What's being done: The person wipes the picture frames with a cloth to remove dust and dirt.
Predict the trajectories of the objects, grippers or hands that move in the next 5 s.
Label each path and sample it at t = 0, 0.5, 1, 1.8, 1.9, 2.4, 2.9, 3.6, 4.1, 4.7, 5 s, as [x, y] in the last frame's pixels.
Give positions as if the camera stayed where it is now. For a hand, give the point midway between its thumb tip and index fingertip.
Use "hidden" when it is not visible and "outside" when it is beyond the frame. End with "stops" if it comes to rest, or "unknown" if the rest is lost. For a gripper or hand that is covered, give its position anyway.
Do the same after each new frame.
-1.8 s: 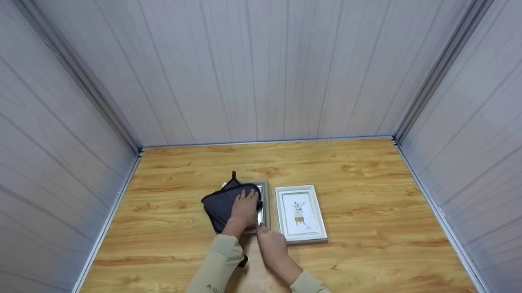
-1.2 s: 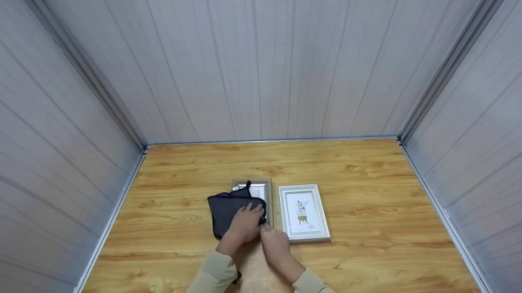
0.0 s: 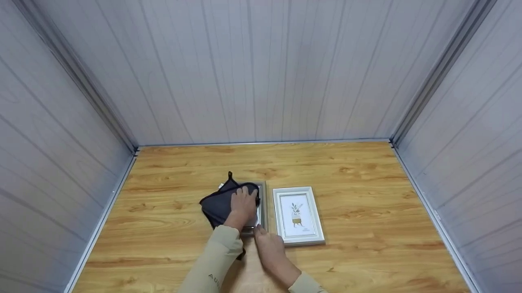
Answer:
dark gray and blue cloth: [227, 203] [222, 204] [215, 211] [217, 231] [220, 227] [226, 212] [223, 209] [214, 230] [218, 240] [226, 226] [227, 214]
left hand: [253, 195] [246, 195] [236, 199] [246, 221] [249, 219] [253, 204] [247, 198] [236, 213] [244, 226] [252, 213] [251, 200]

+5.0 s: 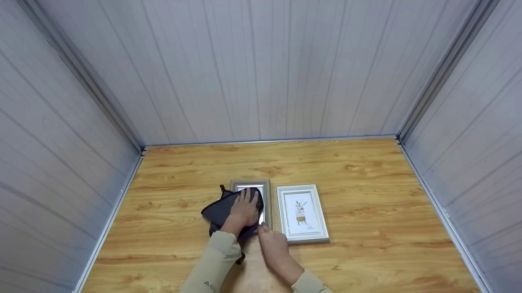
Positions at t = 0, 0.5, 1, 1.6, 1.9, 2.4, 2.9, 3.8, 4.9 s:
dark gray and blue cloth: [232, 212] [233, 224] [235, 209] [229, 218] [226, 213] [233, 226] [235, 213] [231, 235] [223, 238]
left hand: [255, 199] [256, 210] [258, 200] [247, 199] [245, 196] [258, 210] [256, 195] [257, 218] [236, 225]
right hand: [260, 230] [260, 231] [260, 230] [259, 230] [259, 228] [260, 230] [260, 231] [262, 233] [308, 232]

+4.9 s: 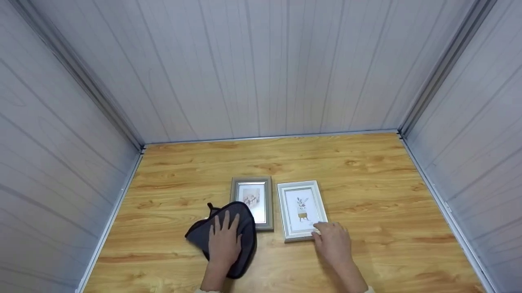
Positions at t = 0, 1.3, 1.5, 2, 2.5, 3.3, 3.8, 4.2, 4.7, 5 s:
dark gray and blue cloth: [224, 236] [220, 238] [221, 237] [243, 224] [267, 226] [272, 231] [270, 228] [265, 225] [271, 232] [269, 228]
left hand: [237, 223] [228, 226] [228, 224] [247, 212] [281, 211] [292, 215] [280, 226] [277, 216] [289, 228] [289, 223]

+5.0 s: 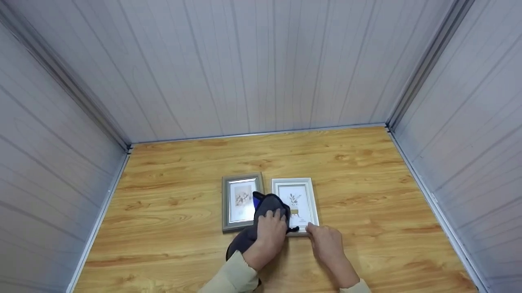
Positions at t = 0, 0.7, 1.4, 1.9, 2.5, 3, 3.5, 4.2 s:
dark gray and blue cloth: [260, 225] [260, 200] [263, 235] [263, 214] [262, 208] [264, 227] [264, 202] [287, 200]
left hand: [280, 219] [277, 194] [281, 228] [278, 204] [277, 197] [280, 219] [279, 193] [301, 194]

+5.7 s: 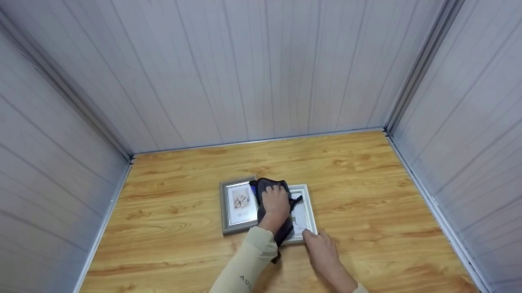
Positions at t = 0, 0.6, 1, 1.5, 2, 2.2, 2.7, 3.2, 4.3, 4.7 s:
dark gray and blue cloth: [273, 209] [286, 208] [285, 223] [284, 221] [285, 209] [286, 217] [287, 221] [280, 207] [271, 212] [270, 219]
left hand: [283, 192] [300, 197] [302, 220] [302, 219] [299, 200] [300, 210] [301, 216] [293, 196] [280, 197] unknown

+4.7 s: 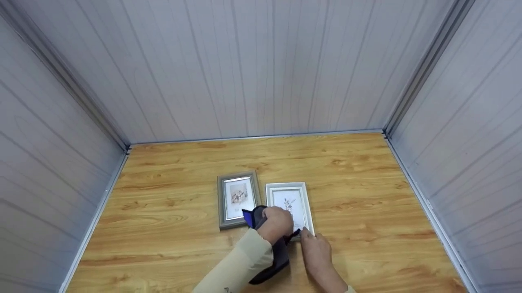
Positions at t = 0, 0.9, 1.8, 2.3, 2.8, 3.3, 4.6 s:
dark gray and blue cloth: [268, 215] [266, 233] [281, 236] [265, 237] [276, 236] [269, 237] [272, 210]

